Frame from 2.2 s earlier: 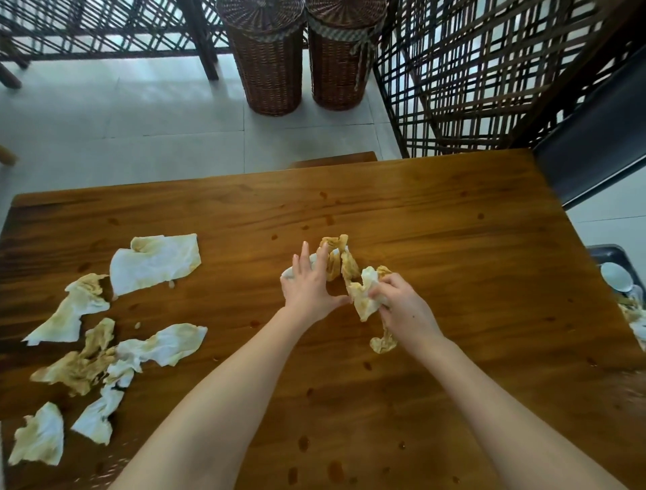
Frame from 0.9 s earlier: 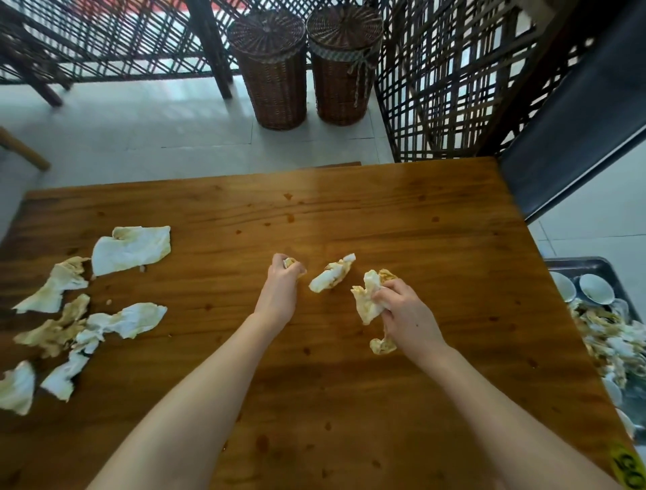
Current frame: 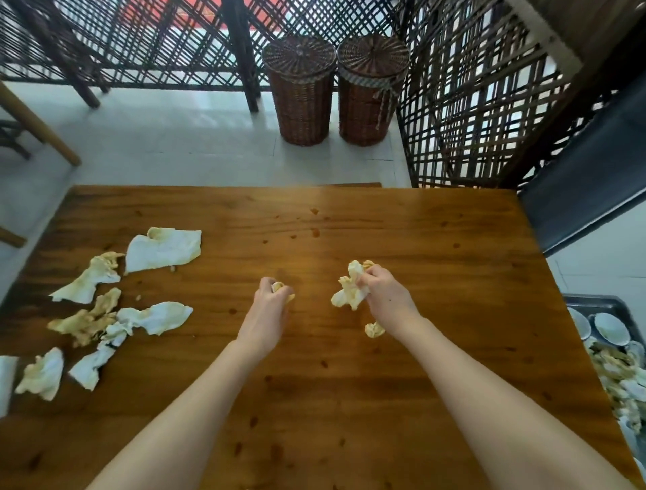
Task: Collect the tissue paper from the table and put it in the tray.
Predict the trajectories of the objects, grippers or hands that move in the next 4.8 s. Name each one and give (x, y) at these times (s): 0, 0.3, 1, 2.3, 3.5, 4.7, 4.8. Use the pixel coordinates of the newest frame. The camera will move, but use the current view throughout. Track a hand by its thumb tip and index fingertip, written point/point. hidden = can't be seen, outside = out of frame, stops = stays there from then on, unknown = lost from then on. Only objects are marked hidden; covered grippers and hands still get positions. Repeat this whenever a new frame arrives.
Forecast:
crumpled stained tissue wad: (354, 285) (345, 289) (359, 293) (576, 430) outside (635, 397) (635, 397)
brown-stained crumpled tissue: (283, 290) (282, 289) (291, 295) (544, 395) outside outside outside
left hand: (285, 311)/(294, 288) (286, 307)/(294, 288) (293, 314)/(302, 294) (536, 418)/(563, 400) outside outside outside
right hand: (371, 291)/(356, 280) (371, 300)/(344, 279) (381, 310)/(359, 282) outside/(642, 459) outside outside outside

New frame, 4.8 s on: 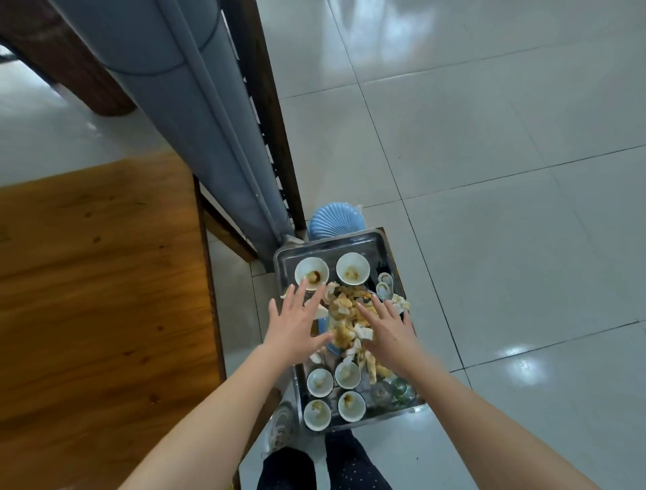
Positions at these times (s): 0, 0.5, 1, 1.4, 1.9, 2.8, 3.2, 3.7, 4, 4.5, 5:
left hand: (333, 331)/(322, 280) (217, 337)/(205, 304) outside outside outside outside outside outside outside outside outside
right hand: (361, 337)/(357, 299) (303, 328)/(292, 299) (106, 439)/(97, 397) outside outside outside outside outside outside outside outside

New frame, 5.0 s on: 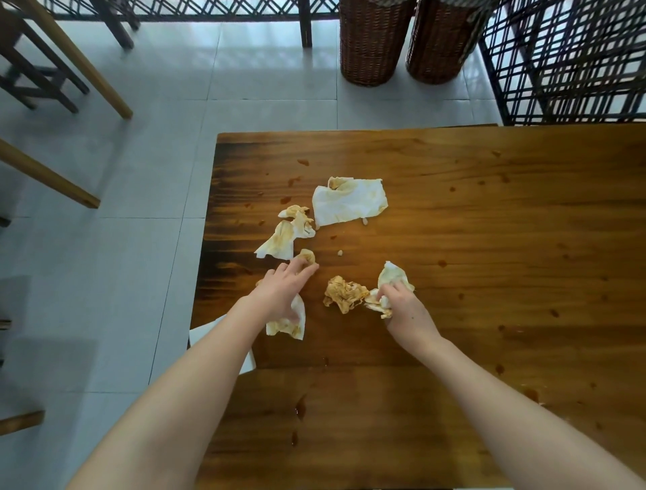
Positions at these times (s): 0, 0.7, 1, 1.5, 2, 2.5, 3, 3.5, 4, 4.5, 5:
long twisted white tissue: (389, 286) (395, 294) (382, 290) (382, 282) (441, 287) (464, 317) (539, 359) outside outside outside outside
soaked brown tissue clump: (345, 293) (345, 293) (345, 293) (345, 293) (360, 304) (361, 290) (431, 310) (594, 401) outside outside outside
small white tissue with yellow stain: (290, 320) (295, 292) (293, 285) (311, 283) (361, 295) hidden hidden hidden hidden hidden hidden
small brown tissue scrap: (307, 257) hidden hidden hidden (288, 295) stops
left hand: (297, 317)/(316, 260) (294, 289)/(304, 272) (293, 278)/(301, 266) (309, 270)/(321, 256) (358, 325)/(373, 273) (345, 314)/(372, 287) (406, 340)/(449, 310) (580, 433)/(638, 413) outside outside outside
right hand: (393, 314)/(377, 298) (402, 316)/(389, 303) (390, 307)/(377, 296) (389, 301)/(376, 286) (450, 304)/(439, 281) (472, 341)/(466, 311) (557, 404)/(554, 371) outside outside outside outside

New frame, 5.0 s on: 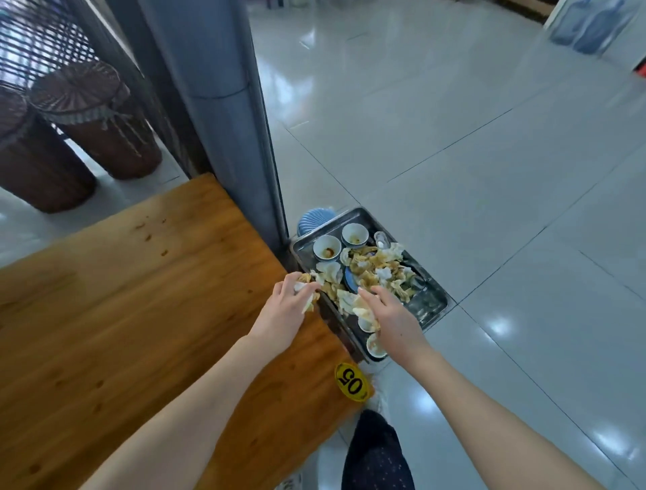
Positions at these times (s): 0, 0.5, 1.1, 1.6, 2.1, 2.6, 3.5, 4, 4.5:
long twisted white tissue: (363, 311) (390, 272) (395, 275) (395, 281) (395, 281) (395, 281) hidden hidden hidden
soaked brown tissue clump: (308, 291) (344, 267) (370, 267) (362, 270) (362, 270) (362, 270) hidden hidden hidden
left hand: (298, 313)/(317, 281) (346, 281)/(363, 252) (378, 268)/(376, 227) (353, 277)/(344, 236) (261, 357)/(248, 320) outside outside outside outside
right hand: (390, 322)/(363, 286) (414, 270)/(391, 250) (407, 276)/(399, 245) (401, 273)/(394, 240) (344, 321)/(328, 292) (172, 439)/(135, 416) outside outside outside

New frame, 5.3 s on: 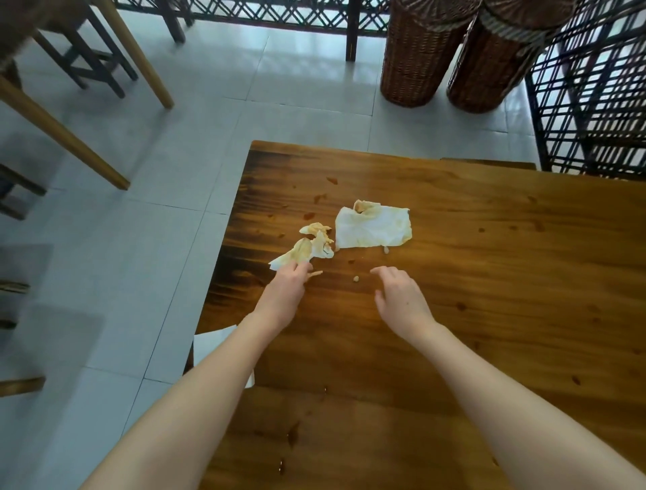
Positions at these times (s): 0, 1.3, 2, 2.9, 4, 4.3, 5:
torn white and yellow tissue: (305, 248) (320, 265) (311, 266) (303, 269) stops
left hand: (302, 279)/(312, 261) (317, 269)/(324, 244) (306, 270)/(311, 242) (298, 270)/(299, 245) (294, 275)/(295, 250) (295, 270)/(296, 245) (293, 269)/(295, 245)
right hand: (378, 287)/(372, 266) (371, 285)/(368, 266) (358, 274)/(361, 272) (379, 232)/(380, 235) (353, 249)/(352, 250) (369, 223)/(370, 214) (362, 231)/(368, 224)

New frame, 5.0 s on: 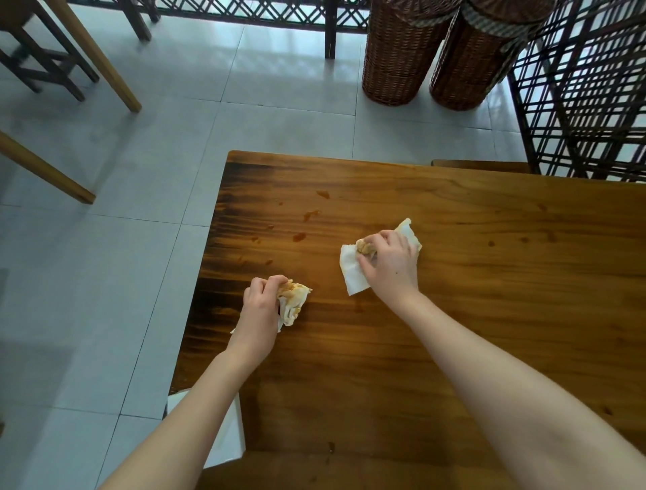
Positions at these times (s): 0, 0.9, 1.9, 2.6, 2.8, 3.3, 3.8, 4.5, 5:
torn white and yellow tissue: (292, 302) (311, 305) (619, 488) outside outside outside outside outside outside
large flat white tissue: (371, 257) (379, 272) outside outside outside outside outside outside outside
left hand: (283, 303)/(284, 274) (303, 304)/(307, 275) outside outside outside outside outside outside outside
right hand: (360, 253)/(366, 244) (390, 270)/(380, 264) outside outside outside outside outside outside outside

